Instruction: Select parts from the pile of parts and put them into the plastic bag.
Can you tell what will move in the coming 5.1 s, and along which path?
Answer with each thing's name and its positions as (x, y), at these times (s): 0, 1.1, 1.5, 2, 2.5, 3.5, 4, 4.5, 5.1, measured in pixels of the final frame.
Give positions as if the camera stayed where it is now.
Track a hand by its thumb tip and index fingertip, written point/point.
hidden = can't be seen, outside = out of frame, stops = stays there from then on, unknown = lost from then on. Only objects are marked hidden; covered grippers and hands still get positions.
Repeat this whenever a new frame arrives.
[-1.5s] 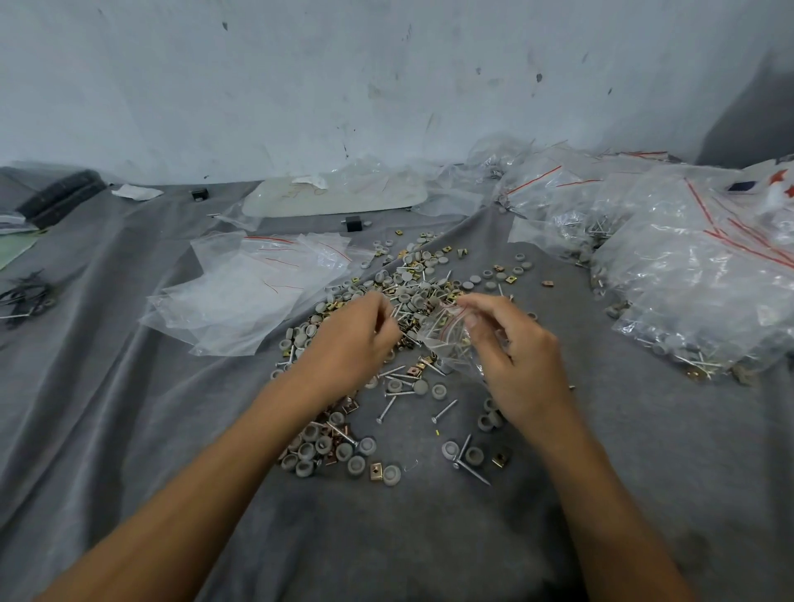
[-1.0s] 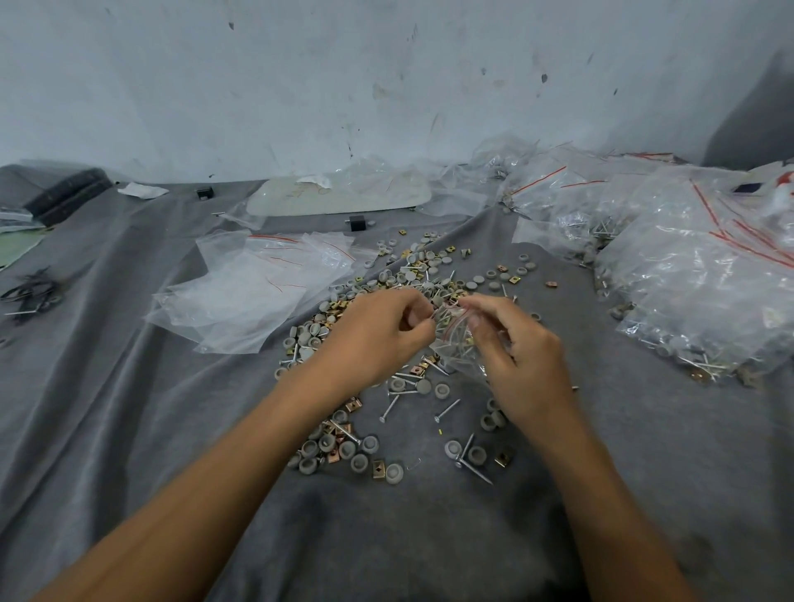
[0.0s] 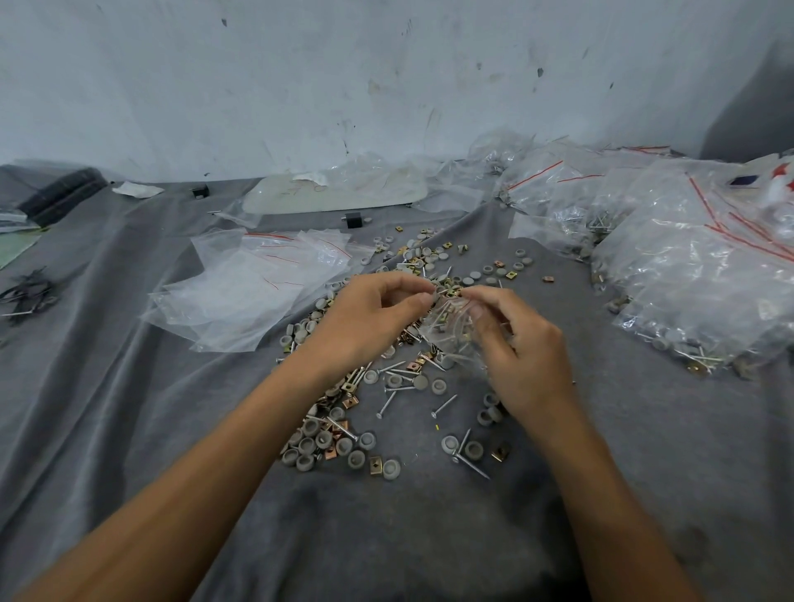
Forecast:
small clear zip bag with parts: (455, 333) (473, 338) (475, 345) (467, 349) (471, 352) (477, 345) (486, 342) (482, 344) (480, 346)
silver screw: hidden hidden hidden hidden hidden hidden (424, 373) (399, 359) (413, 308)
left hand: (428, 295)/(436, 289) (426, 360)/(425, 354) (419, 353)/(425, 343) (406, 331)/(411, 334) (435, 329)/(455, 323) (445, 316)/(450, 285) (419, 370)/(431, 353) (404, 361)/(411, 341) (423, 318)/(427, 299)
right hand: (476, 305)/(463, 287) (492, 301)/(479, 286) (489, 311)/(475, 298) (482, 320)/(467, 306) (482, 317)/(468, 303) (489, 312)/(474, 298) (505, 303)/(493, 286) (502, 304)/(490, 288) (496, 309)/(482, 293)

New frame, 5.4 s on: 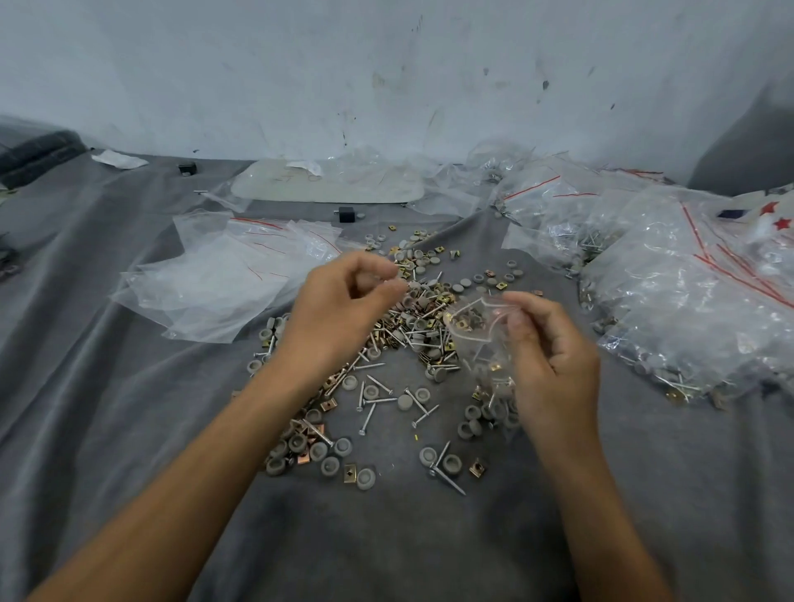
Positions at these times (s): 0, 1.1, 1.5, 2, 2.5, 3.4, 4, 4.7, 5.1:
small clear zip bag with parts: (486, 350) (482, 352) (474, 355) (467, 356) (468, 357) (471, 354) (471, 352) (503, 355) (553, 327)
left hand: (404, 281)/(400, 276) (375, 360)/(383, 349) (378, 332)/(379, 325) (383, 311)/(383, 303) (449, 320)/(444, 303) (416, 355)/(402, 360) (396, 348)/(389, 346) (413, 295)/(411, 282) (399, 301)/(406, 288)
right hand: (515, 314)/(505, 295) (505, 315)/(495, 297) (495, 318)/(482, 303) (488, 320)/(473, 306) (486, 322)/(473, 308) (493, 319)/(481, 303) (495, 321)/(480, 306) (533, 306)/(525, 290) (591, 291)/(577, 278)

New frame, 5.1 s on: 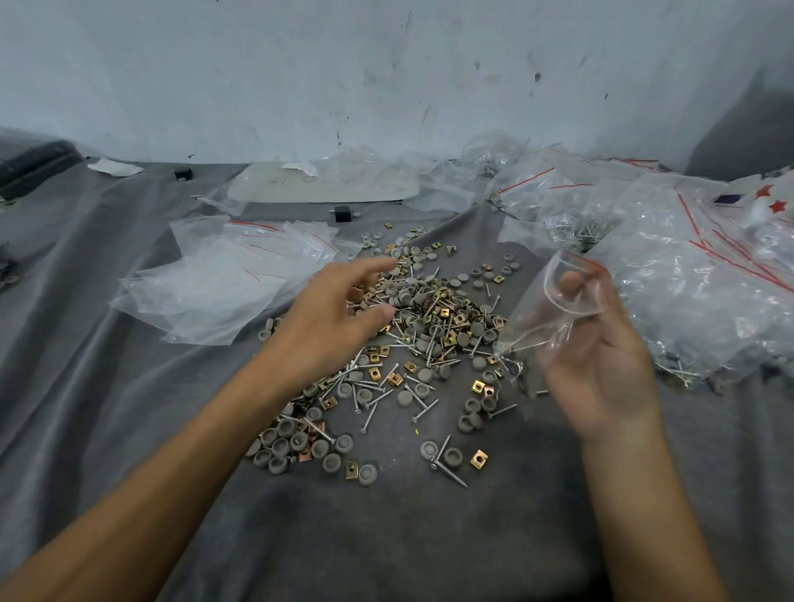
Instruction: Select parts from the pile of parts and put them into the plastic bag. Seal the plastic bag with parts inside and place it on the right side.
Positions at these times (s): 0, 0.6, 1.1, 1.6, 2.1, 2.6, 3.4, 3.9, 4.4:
small clear zip bag with parts: (548, 317) (531, 333) (465, 369) (441, 342) (446, 360) (438, 353) (437, 328) (373, 310) (399, 337)
left hand: (394, 297)/(401, 284) (382, 311)/(389, 307) (445, 313)/(448, 311) (430, 294)/(426, 309) (435, 296)/(431, 304) (421, 293)/(420, 300) (381, 266)/(377, 284) (333, 235)/(327, 260) (355, 264)/(342, 295)
right hand: (585, 280)/(570, 267) (571, 281)/(555, 272) (488, 306)/(470, 289) (430, 314)/(433, 275) (440, 307)/(450, 307) (455, 308)/(462, 306) (509, 286)/(510, 290) (431, 370)/(412, 288) (448, 287)/(441, 299)

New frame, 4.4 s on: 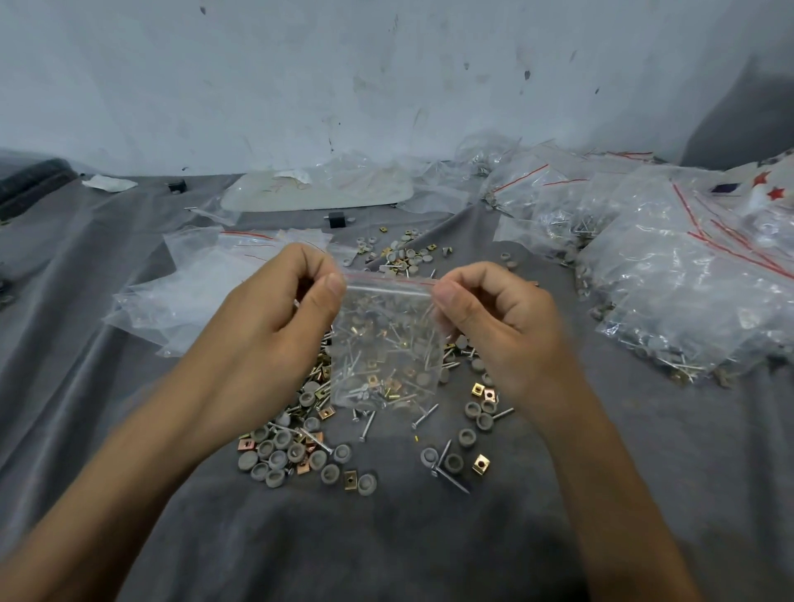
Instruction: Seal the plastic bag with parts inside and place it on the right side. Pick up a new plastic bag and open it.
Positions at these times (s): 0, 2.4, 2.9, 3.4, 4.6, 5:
small clear zip bag with parts: (386, 345) (673, 264) stops
small clear zip bag with red strip: hidden (190, 298) (184, 293) (191, 246) (343, 350) (348, 344)
left hand: (342, 271)/(331, 303) (251, 309)/(218, 287) (208, 266)/(211, 269) (187, 234)/(191, 232) (334, 327)/(330, 319) (354, 355)/(330, 318)
right hand: (439, 290)/(433, 303) (546, 309)/(540, 305) (442, 335)/(433, 330) (425, 348)/(416, 351) (409, 351)/(389, 332) (394, 329)/(387, 334)

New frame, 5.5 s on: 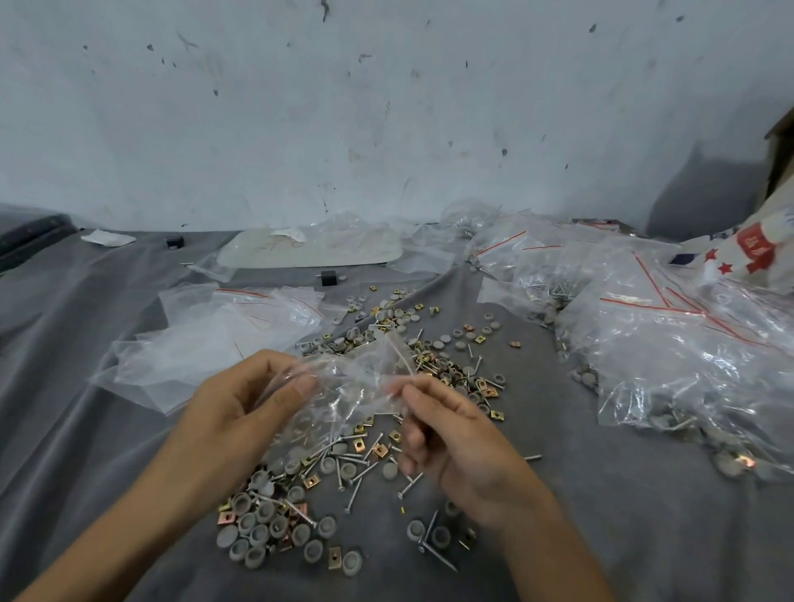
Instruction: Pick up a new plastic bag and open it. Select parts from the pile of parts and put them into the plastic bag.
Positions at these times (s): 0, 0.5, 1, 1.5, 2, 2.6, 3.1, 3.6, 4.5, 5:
small clear zip bag with red strip: (342, 395) (351, 377) (354, 402) (352, 408) (398, 411) (383, 415) (390, 423) (385, 419) (392, 463) (411, 519)
left hand: (308, 385)/(320, 383) (288, 380)/(309, 365) (365, 392)/(358, 387) (384, 430)/(386, 361) (394, 426)/(406, 398) (381, 393)/(384, 391) (381, 390)/(386, 389) (375, 385)/(366, 383) (383, 396)/(387, 420) (404, 428)/(404, 449)
right hand: (401, 395)/(378, 394) (429, 369)/(413, 370) (389, 396)/(376, 402) (382, 411)/(374, 426) (430, 367)/(449, 375) (431, 372)/(424, 354) (432, 366)/(428, 367) (414, 384)/(401, 380) (407, 383)/(394, 357) (395, 432)/(382, 418)

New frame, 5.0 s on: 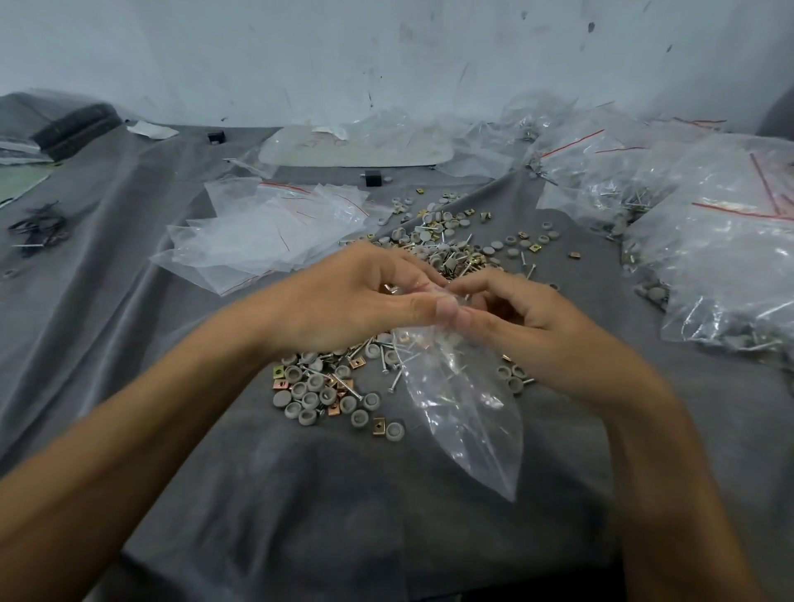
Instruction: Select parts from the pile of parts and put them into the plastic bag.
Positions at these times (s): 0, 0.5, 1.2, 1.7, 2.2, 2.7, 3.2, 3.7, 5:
small clear zip bag with red strip: (462, 392) (525, 285) (559, 266) (598, 258) (446, 301) (437, 306) (468, 287) (462, 291) (459, 305)
left hand: (461, 305)/(459, 328) (329, 264)/(333, 274) (389, 318)/(393, 298) (378, 320)/(373, 319) (373, 277)/(375, 284) (404, 299)/(413, 289) (385, 314)/(390, 313) (404, 330)/(408, 325) (428, 362)/(424, 337)
right hand: (449, 313)/(435, 301) (617, 244)/(584, 276) (637, 207)/(602, 237) (648, 209)/(633, 227) (438, 296)/(438, 271) (434, 302)/(430, 273) (467, 275)/(461, 246) (462, 278)/(456, 251) (464, 290)/(449, 268)

